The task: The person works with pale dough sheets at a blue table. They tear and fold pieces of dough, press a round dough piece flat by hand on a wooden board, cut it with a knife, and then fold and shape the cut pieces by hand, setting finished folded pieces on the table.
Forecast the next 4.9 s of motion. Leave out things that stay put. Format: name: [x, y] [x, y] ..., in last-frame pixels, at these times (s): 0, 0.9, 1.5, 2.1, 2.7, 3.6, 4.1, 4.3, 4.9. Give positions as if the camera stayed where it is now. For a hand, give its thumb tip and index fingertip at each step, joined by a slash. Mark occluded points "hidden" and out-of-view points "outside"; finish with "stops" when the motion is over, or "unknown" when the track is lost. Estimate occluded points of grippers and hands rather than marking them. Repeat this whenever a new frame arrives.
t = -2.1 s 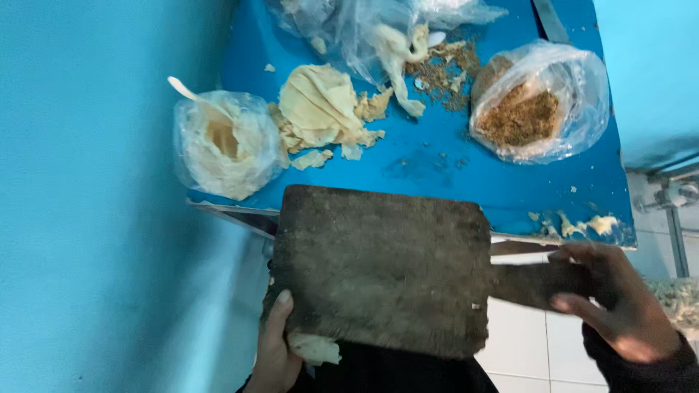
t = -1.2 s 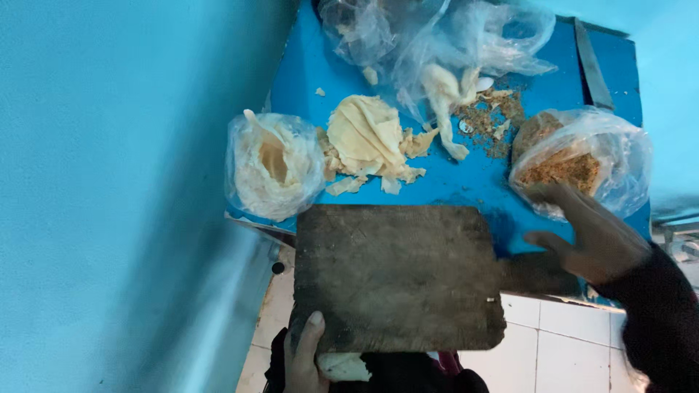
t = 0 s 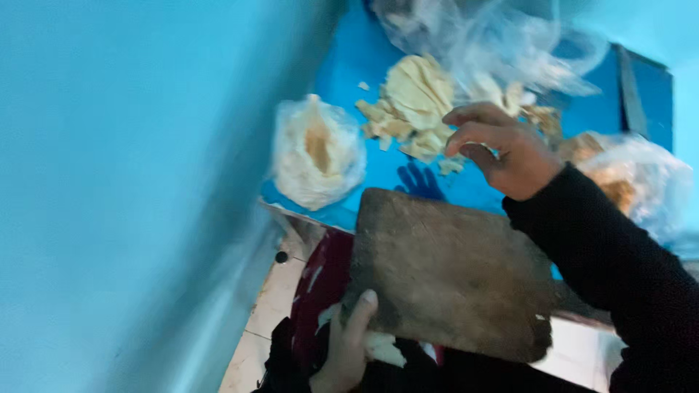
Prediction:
dark wooden cutting board with handle: [450, 275] [395, 230] [435, 223] stops
thin round pale dough sheet: [383, 348] [360, 307] [492, 309] [512, 272] [458, 252] [454, 233] [455, 233] [455, 233] [485, 272]
thin round pale dough sheet: hidden hidden hidden hidden [445, 199] [507, 247] [480, 269] [530, 279] [454, 146]
left hand: [369, 288]/[381, 295] [320, 265]/[330, 254] [433, 261]/[431, 224] [454, 206]/[449, 175] [393, 265]/[425, 251] [422, 233]/[439, 207] [438, 269]/[435, 195] [443, 267]/[436, 193] [439, 131]/[426, 128]
right hand: [462, 151]/[453, 152] [696, 367]/outside [511, 278]/[528, 222] [524, 211]/[535, 170] [505, 217]/[515, 175] [516, 237]/[502, 203] [462, 279]/[460, 222] [523, 275]/[522, 211] [460, 130]/[465, 73]

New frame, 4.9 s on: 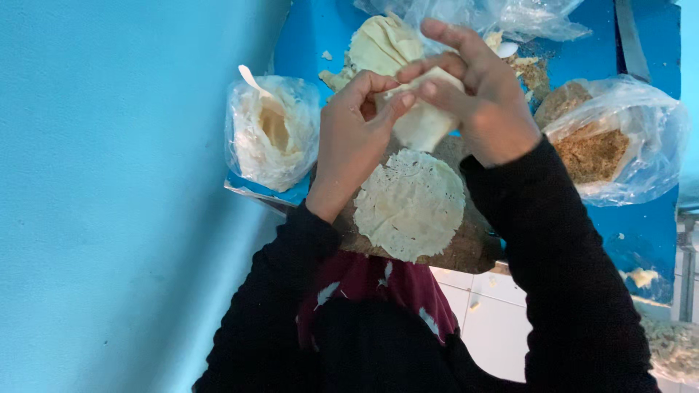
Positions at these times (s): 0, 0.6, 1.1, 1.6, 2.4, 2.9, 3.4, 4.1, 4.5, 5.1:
thin round pale dough sheet: [425, 111] [442, 145] [439, 176] [434, 197] [443, 202] [435, 188] [438, 198] [442, 197] [437, 202] [443, 229]
left hand: [407, 97]/[396, 96] [442, 114]/[435, 112] [475, 182]/[447, 137] [458, 186]/[446, 169] [433, 159]/[439, 166] [429, 156]/[436, 157] [435, 168]/[441, 163] [450, 204]/[452, 192] [445, 208]/[454, 195] [455, 241]/[452, 220]
right hand: [426, 93]/[427, 29] [437, 168]/[474, 109] [491, 151]/[530, 116] [483, 175]/[518, 139] [484, 192]/[499, 159] [467, 209]/[482, 179] [475, 208]/[490, 178] [451, 222]/[475, 182] [466, 226]/[480, 195] [484, 202]/[496, 170]

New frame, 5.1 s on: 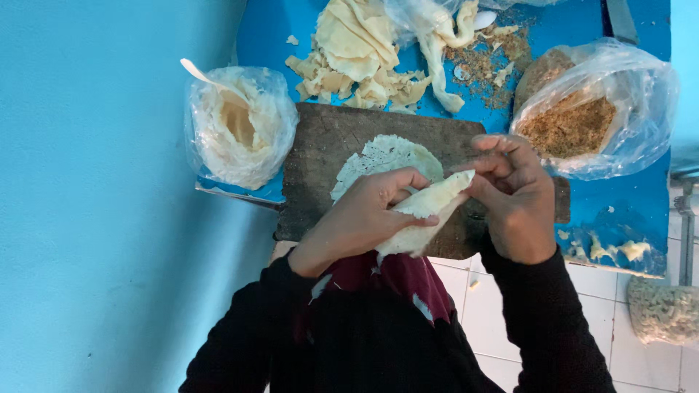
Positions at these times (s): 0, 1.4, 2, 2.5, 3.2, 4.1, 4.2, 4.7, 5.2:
thin round pale dough sheet: [425, 211] [421, 198] [433, 149] [388, 167] [388, 187] [391, 188] stops
left hand: [436, 222]/[433, 201] [409, 160]/[410, 161] [406, 135]/[399, 138] [348, 203]/[352, 194] [366, 220]/[353, 215] [397, 204]/[406, 174] [416, 217]/[409, 161] [424, 252]/[401, 157] [432, 265]/[398, 152]
right hand: [466, 179]/[476, 146] [451, 184]/[450, 156] [464, 143]/[468, 113] [414, 207]/[411, 195] [443, 209]/[437, 190] [431, 174]/[434, 151] [432, 172]/[434, 149] [446, 171]/[443, 149] [410, 77]/[406, 52]

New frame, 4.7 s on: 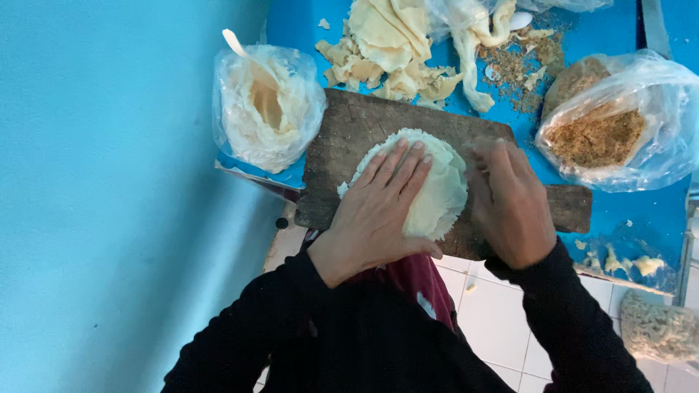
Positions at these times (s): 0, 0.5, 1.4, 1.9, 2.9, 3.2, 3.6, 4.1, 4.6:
thin round pale dough sheet: [415, 187] [415, 186] [426, 202] stops
thin round pale dough sheet: [390, 28] [390, 28] outside [472, 56] [544, 61] [495, 108] [487, 124] [482, 127] [470, 126]
left hand: [438, 253]/[424, 156] [446, 267]/[422, 151] [403, 102]/[399, 75] [430, 31]/[436, 36] outside [478, 69]/[472, 80] [478, 108]/[481, 100] [458, 112]/[456, 115] [439, 123]/[440, 125]
right hand: [469, 175]/[470, 152] [442, 75]/[442, 50] outside [548, 5]/outside [591, 44]/[595, 1] [516, 108]/[519, 58] [515, 127]/[529, 81] [483, 151]/[552, 113] [518, 130]/[545, 101]

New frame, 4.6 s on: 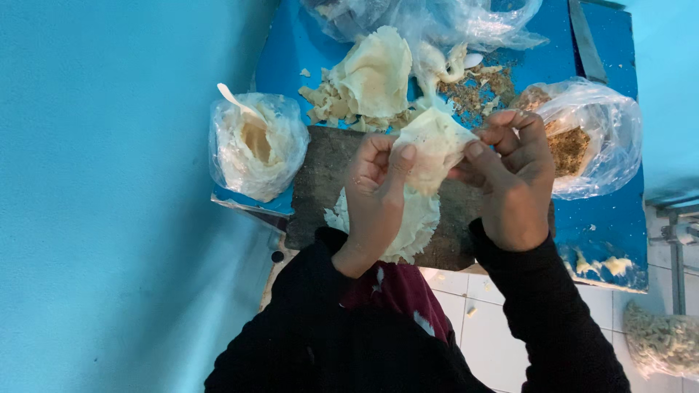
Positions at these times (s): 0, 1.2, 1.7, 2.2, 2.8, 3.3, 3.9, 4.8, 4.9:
thin round pale dough sheet: [433, 148] [443, 174] [450, 193] [457, 199] [457, 187] [432, 169] [421, 137] [388, 202] [389, 204]
left hand: [407, 148]/[409, 150] [394, 160]/[388, 145] [411, 166]/[419, 172] [440, 180]/[442, 173] [423, 176]/[428, 183] [411, 147]/[409, 138] [407, 123]/[398, 117] [389, 233]/[395, 200] [398, 244]/[403, 195]
right hand: [476, 150]/[494, 125] [490, 154]/[500, 140] [495, 152]/[504, 136] [484, 156]/[489, 142] [483, 176]/[461, 172] [461, 146]/[473, 166] [470, 119]/[468, 128] [426, 226]/[417, 210] [437, 221]/[426, 206]

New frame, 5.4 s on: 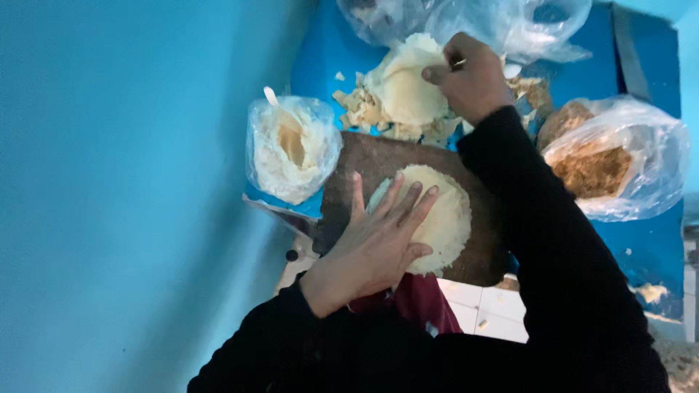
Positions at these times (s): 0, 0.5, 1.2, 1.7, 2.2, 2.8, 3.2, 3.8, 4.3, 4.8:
thin round pale dough sheet: [424, 216] [441, 239] [441, 239] [441, 239] [441, 239] [441, 239] [441, 239] [441, 239] hidden hidden
thin round pale dough sheet: [413, 79] [491, 140] [480, 145] [481, 165] [508, 148] [524, 206] [489, 184] [425, 223] [434, 241] [434, 241]
thin round pale dough sheet: hidden hidden hidden hidden hidden hidden hidden [359, 236] [399, 196] [467, 202]
left hand: [425, 246]/[430, 185] [444, 139]/[452, 124] [458, 169]/[469, 148] [444, 168]/[463, 145] [425, 147]/[440, 139] [486, 214]/[484, 120] [446, 183]/[433, 181] [391, 201]/[383, 190] [417, 180]/[406, 180] [439, 181]/[442, 182]
right hand: [424, 70]/[450, 61] [516, 101]/[541, 81] [473, 192]/[487, 175] [510, 181]/[514, 181] [558, 141]/[556, 132] [527, 162]/[522, 149] [512, 167]/[515, 154] [447, 201]/[450, 183] [438, 221]/[435, 191] [495, 197]/[490, 172]

